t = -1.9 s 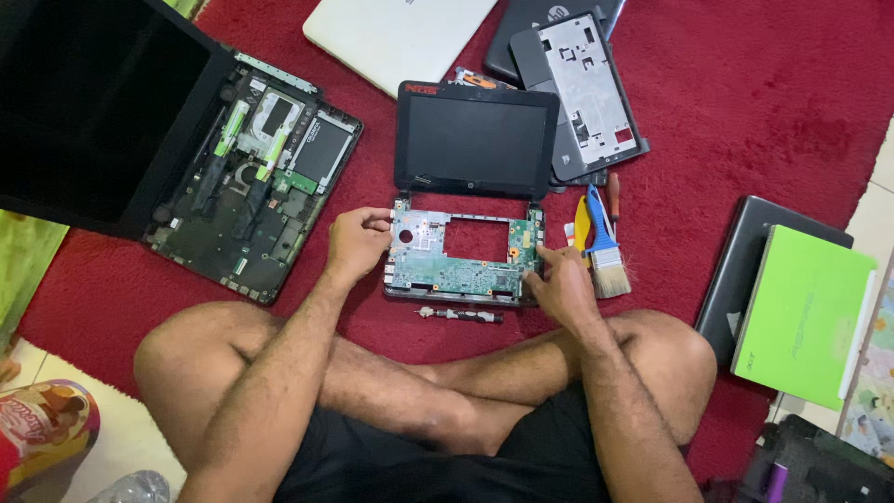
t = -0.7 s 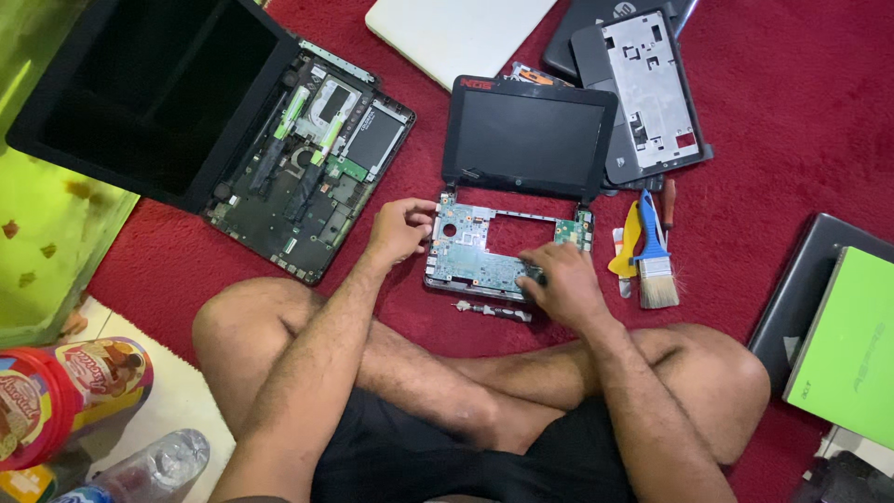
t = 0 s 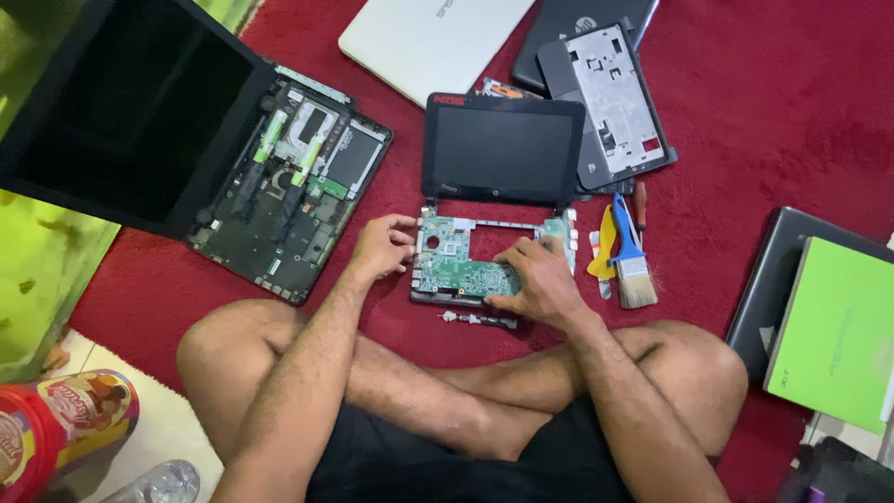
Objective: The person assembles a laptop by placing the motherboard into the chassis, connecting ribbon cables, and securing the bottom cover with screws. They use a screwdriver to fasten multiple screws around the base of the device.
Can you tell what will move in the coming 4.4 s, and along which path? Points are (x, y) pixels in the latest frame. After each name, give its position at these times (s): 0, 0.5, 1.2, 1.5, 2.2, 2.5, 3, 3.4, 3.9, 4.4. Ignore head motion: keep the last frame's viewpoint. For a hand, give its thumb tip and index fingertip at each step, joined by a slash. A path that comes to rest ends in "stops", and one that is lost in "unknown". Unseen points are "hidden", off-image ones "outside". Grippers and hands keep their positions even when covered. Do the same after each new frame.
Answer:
left hand: (412, 252)/(414, 223) (412, 251)/(416, 224) (413, 248)/(416, 222) (413, 250)/(419, 224) (414, 249)/(419, 222) (413, 250)/(419, 223) (413, 249)/(418, 222) (413, 249)/(417, 221) (469, 294)/(478, 258) (464, 295)/(475, 261)
right hand: (491, 306)/(495, 264) (497, 305)/(500, 266) (495, 308)/(492, 268) (492, 306)/(491, 266) (488, 299)/(489, 265) (490, 302)/(487, 267) (487, 300)/(485, 264) (484, 297)/(478, 270) (499, 287)/(490, 263) (551, 279)/(567, 240)

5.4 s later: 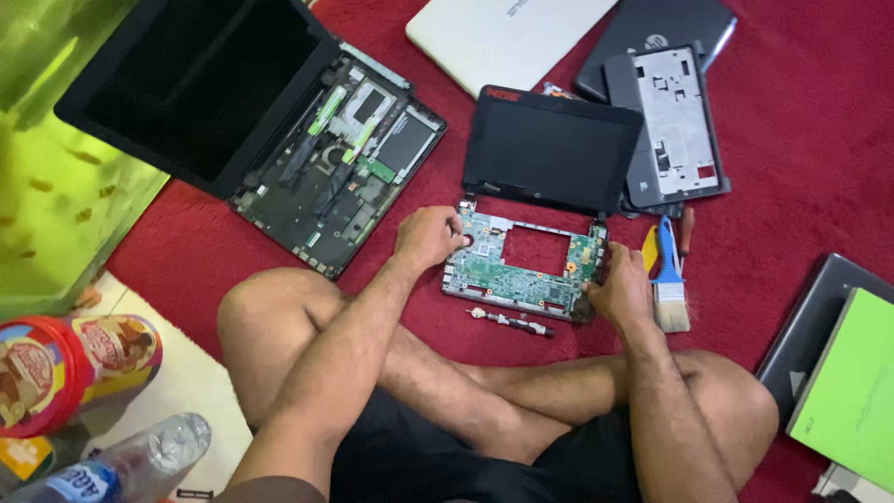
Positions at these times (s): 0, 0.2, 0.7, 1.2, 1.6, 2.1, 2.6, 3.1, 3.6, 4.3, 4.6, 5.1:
black and silver screwdriver: (511, 323) (511, 323) (511, 323) (511, 323) (511, 323) (511, 323) (511, 323) (511, 323) (511, 323) (511, 323) (506, 322) (563, 272)
left hand: (465, 243)/(465, 236) (465, 246)/(461, 237) (463, 243)/(456, 212) (468, 245)/(467, 201) (472, 224)/(475, 215) (467, 215)/(472, 207) (471, 215)/(474, 206) (471, 221)/(476, 208) (476, 221)/(475, 206) (477, 223)/(476, 214) (477, 233)/(480, 221) (485, 257)/(487, 222)
right hand: (588, 286)/(609, 245) (579, 278)/(600, 232) (485, 197)/(482, 189) (477, 224)/(474, 217) (484, 224)/(480, 219) (483, 218)/(477, 212) (481, 226)/(477, 214) (484, 228)/(479, 218) (485, 226)/(483, 213) (498, 310)/(502, 303) (513, 318)/(504, 311) (556, 287)/(553, 263)

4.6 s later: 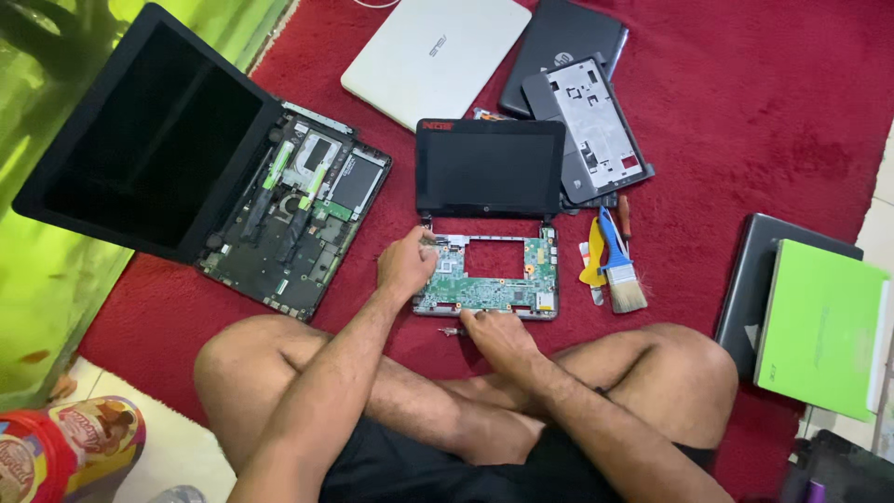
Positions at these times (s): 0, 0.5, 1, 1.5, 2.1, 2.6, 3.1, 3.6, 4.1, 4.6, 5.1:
black and silver screwdriver: (475, 333) (516, 275) (512, 271) (504, 267) (500, 267) (503, 269) (505, 260) (486, 280) (484, 277) (487, 283) (470, 288)
left hand: (432, 254)/(433, 242) (444, 275)/(440, 242) (434, 270)/(433, 245) (367, 263)/(372, 259) (373, 267)/(378, 264) (382, 260)/(377, 258) (404, 259)/(402, 259) (441, 290)/(442, 284) (445, 283)/(448, 282) (445, 290)/(447, 287) (426, 269)/(422, 269)
right hand: (482, 328)/(472, 323) (513, 290)/(506, 268) (509, 290)/(504, 263) (506, 284)/(498, 260) (503, 283)/(495, 259) (503, 283)/(496, 258) (513, 278)/(501, 243) (499, 278)/(496, 270) (497, 274)/(497, 265) (501, 276)/(499, 269) (482, 290)/(478, 280)

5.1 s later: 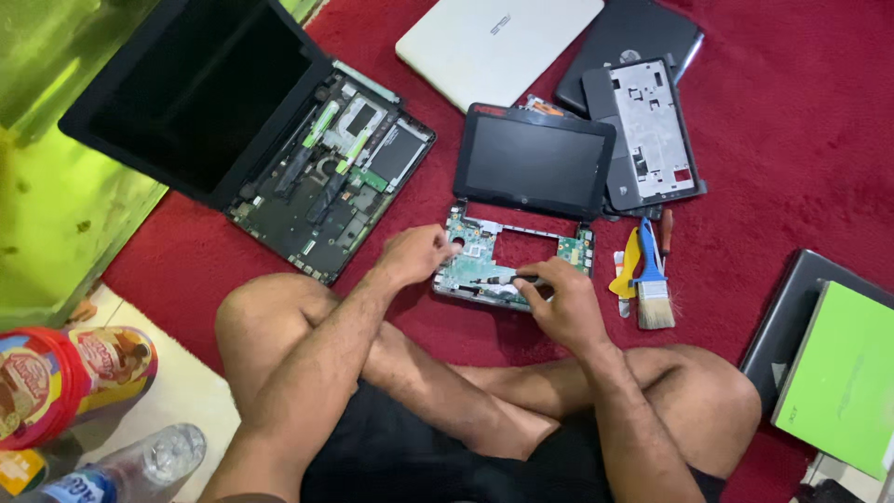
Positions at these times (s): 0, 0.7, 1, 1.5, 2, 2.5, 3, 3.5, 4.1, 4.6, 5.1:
black and silver screwdriver: (507, 281) (454, 290) (451, 291) (431, 287) (430, 288) (435, 283) (449, 282) (452, 285) (464, 283) (499, 295) (636, 272)
left hand: (461, 254)/(456, 253) (456, 285)/(436, 245) (459, 283)/(437, 241) (458, 285)/(439, 245) (459, 284)/(437, 244) (447, 248)/(442, 254) (440, 234)/(440, 260) (445, 231)/(445, 260) (455, 277)/(436, 248) (475, 270)/(482, 235) (480, 276)/(484, 234)
right hand: (518, 285)/(516, 273) (473, 290)/(473, 283) (472, 288)/(472, 284) (459, 285)/(462, 286) (451, 287)/(460, 289) (456, 286)/(445, 284) (458, 292)/(439, 274) (465, 295)/(449, 278) (476, 284)/(467, 287) (496, 299)/(493, 296) (622, 297)/(636, 258)

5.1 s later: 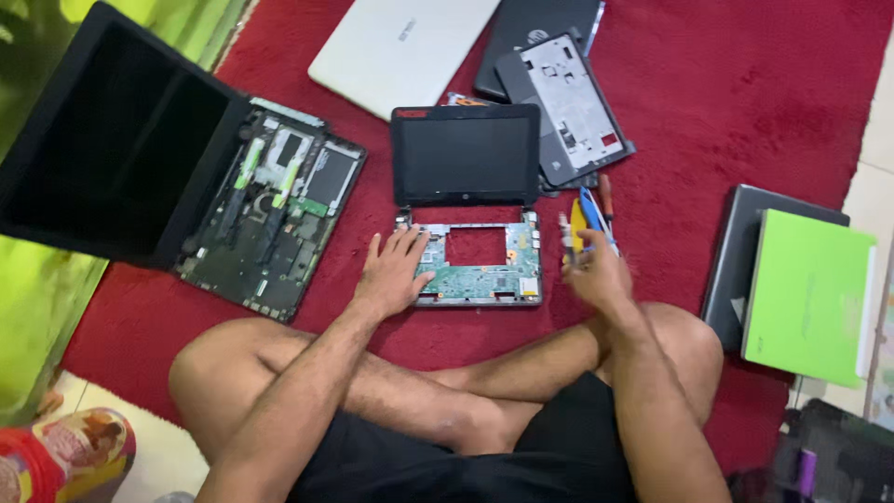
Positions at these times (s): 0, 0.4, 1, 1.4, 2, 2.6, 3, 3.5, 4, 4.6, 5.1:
black and silver screwdriver: (567, 242) (545, 253) stops
blue-handled paintbrush: (596, 228) (596, 228) (596, 228) (596, 228) (596, 228) (596, 228) (596, 228) (596, 228) (596, 228) (596, 228) (587, 193)
left hand: (432, 277)/(428, 235) (431, 276)/(427, 238) (518, 265)/(520, 225) (526, 249)/(510, 230) (520, 216)/(515, 212) (521, 226)/(513, 219) (516, 319)/(504, 261) (494, 317)/(505, 258) (400, 298)/(401, 251) (412, 291)/(414, 238) (409, 288)/(382, 226)
right hand: (572, 268)/(577, 227) (524, 250)/(527, 228) (516, 261)/(532, 220) (515, 268)/(533, 229) (518, 245)/(529, 210) (525, 233)/(531, 211) (525, 236)/(524, 222) (525, 243)/(529, 215) (508, 283)/(507, 240) (522, 272)/(524, 227) (562, 205)/(578, 202)

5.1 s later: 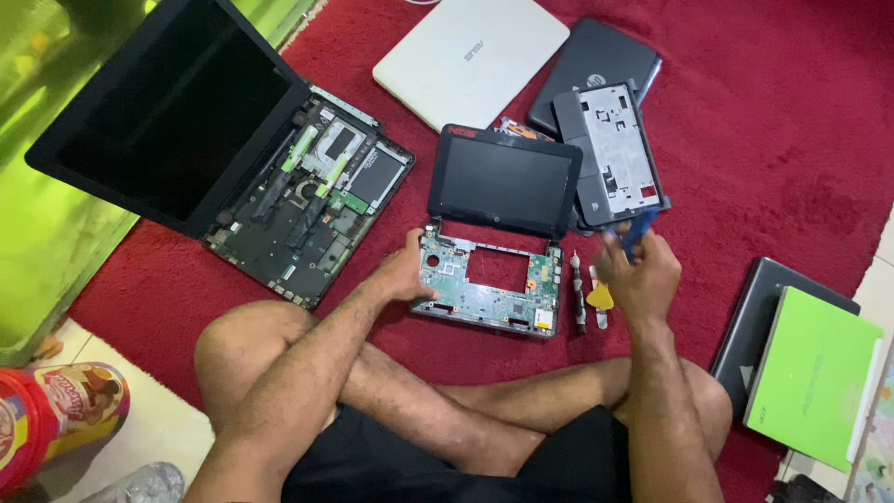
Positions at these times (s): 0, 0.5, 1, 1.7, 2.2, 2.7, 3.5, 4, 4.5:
blue-handled paintbrush: (629, 240) (569, 259) (568, 237) (437, 225) (434, 294) (479, 300) (445, 300) (494, 305) (567, 294)
left hand: (435, 300)/(418, 234) (435, 301)/(416, 235) (435, 301)/(414, 234) (433, 301)/(415, 234) (411, 285)/(421, 231) stops
right hand: (601, 247)/(617, 247) (569, 265)/(557, 251) (560, 232)/(562, 221) (431, 224)/(424, 204) (427, 310)/(419, 289) (473, 310)/(462, 291) (435, 308)/(435, 288) (488, 313)/(482, 294) (551, 308)/(547, 288)

